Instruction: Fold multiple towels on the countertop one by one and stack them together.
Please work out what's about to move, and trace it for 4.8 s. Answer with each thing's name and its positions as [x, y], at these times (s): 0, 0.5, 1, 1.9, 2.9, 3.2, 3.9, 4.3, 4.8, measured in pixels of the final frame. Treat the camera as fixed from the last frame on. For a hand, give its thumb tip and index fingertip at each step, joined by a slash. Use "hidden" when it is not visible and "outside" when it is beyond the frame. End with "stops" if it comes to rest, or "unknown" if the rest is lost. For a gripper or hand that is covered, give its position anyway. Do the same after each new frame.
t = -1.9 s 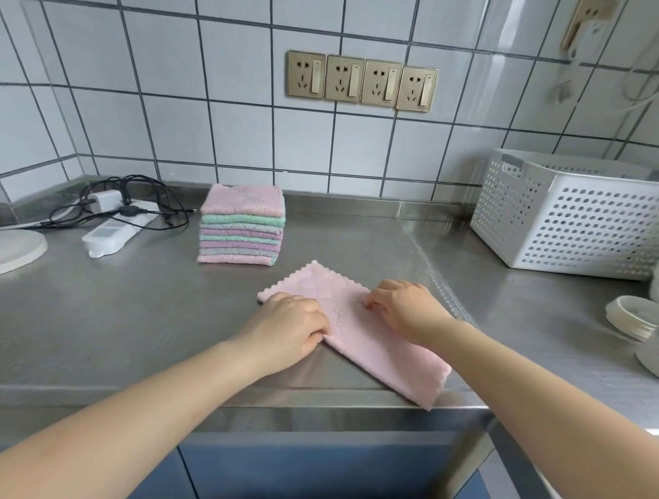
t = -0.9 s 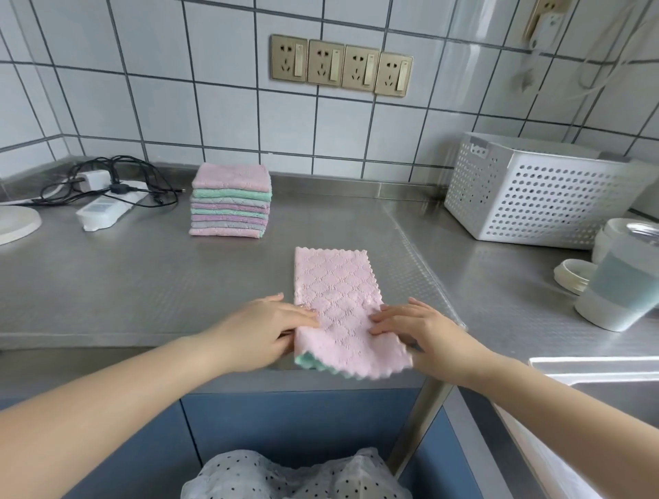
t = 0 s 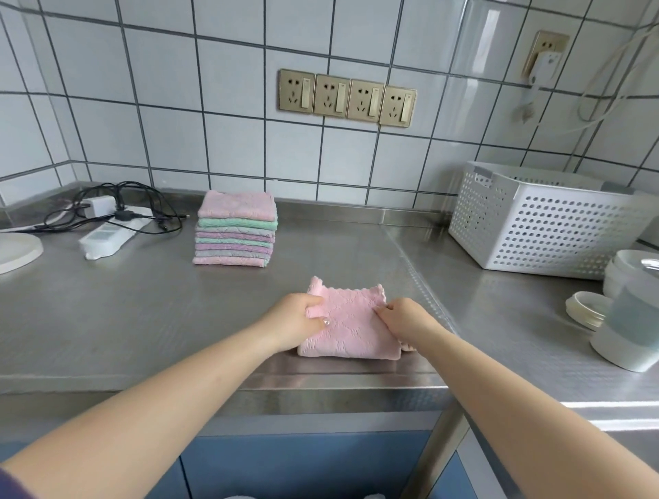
pink towel with scalloped edges: [350, 323] [352, 325] [342, 325] [338, 298] [246, 193] [240, 193] [240, 209] [239, 213] [242, 217]
left hand: [328, 318]/[326, 302] [318, 299]/[323, 275] [333, 317]/[322, 288] [311, 293]/[326, 270] [222, 182]/[229, 172] [212, 185]/[223, 176] [234, 206]/[236, 215] [233, 207]/[231, 196] [226, 195]/[214, 235]
right hand: [381, 308]/[388, 327] [388, 286]/[390, 274] [343, 323]/[350, 297] [344, 296]/[359, 269] [265, 192]/[268, 189] [259, 190]/[262, 186] [237, 199]/[237, 204] [238, 204]/[257, 202] [249, 202]/[256, 224]

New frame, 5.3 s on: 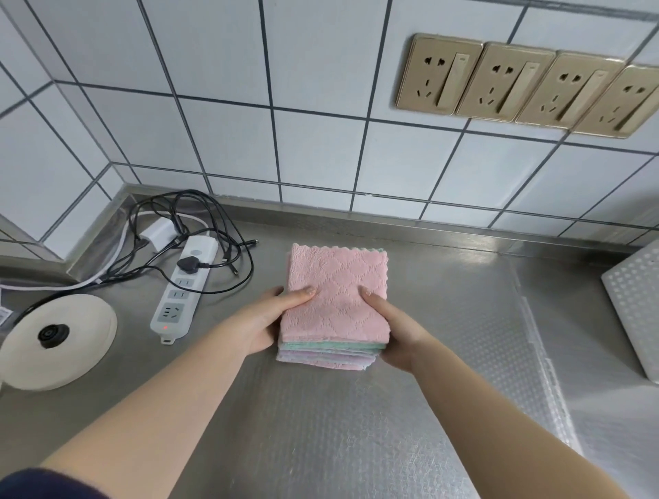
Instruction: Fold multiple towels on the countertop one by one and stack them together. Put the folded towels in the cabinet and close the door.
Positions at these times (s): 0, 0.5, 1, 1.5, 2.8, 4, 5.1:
pink towel with scalloped edges: [336, 294] [314, 344] [210, 459] outside hidden hidden hidden
stack of folded pastel towels: [331, 345] [307, 407] outside outside hidden hidden hidden
left hand: [320, 291]/[308, 289] [290, 356]/[299, 321] [154, 470]/[248, 401] outside unknown
right hand: [356, 290]/[342, 298] [341, 342]/[329, 330] [243, 487]/[293, 426] outside unknown

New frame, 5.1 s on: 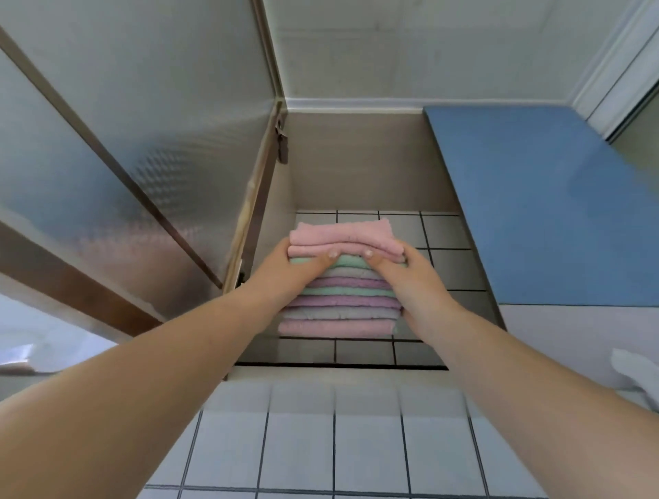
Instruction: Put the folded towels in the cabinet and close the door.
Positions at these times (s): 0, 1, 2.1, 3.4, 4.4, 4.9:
pink towel with scalloped edges: [345, 235] [322, 296] [324, 296] [316, 300] [316, 300] hidden
stack of folded pastel towels: [342, 291] [323, 332] [322, 327] [314, 331] [314, 331] hidden
blue cabinet door: [134, 154] [134, 154] [134, 154] [134, 154] [143, 108] [275, 106]
left hand: [342, 250]/[336, 241] [325, 334]/[320, 313] [337, 363]/[341, 350] [274, 400]/[260, 340] [65, 411]/[21, 275] [234, 435]/[206, 263]
right hand: [358, 248]/[365, 241] [321, 330]/[344, 307] [333, 362]/[322, 349] [368, 410]/[345, 369] outside/[117, 411] outside/[158, 393]

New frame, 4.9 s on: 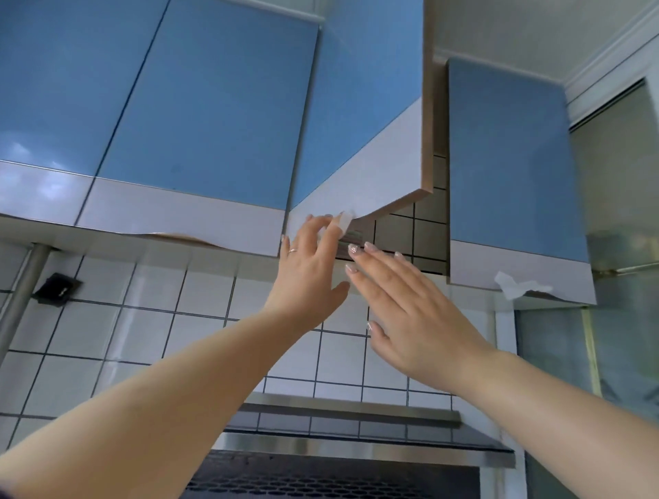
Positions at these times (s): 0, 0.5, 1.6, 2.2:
blue cabinet door: [366, 113] [388, 138] [363, 168] [363, 175]
left hand: [345, 280]/[343, 214] [393, 291]/[399, 242] [378, 304]/[386, 269] [380, 296]/[391, 266]
right hand: [372, 314]/[352, 261] [418, 305]/[417, 258] [393, 317]/[392, 277] [402, 310]/[394, 282]

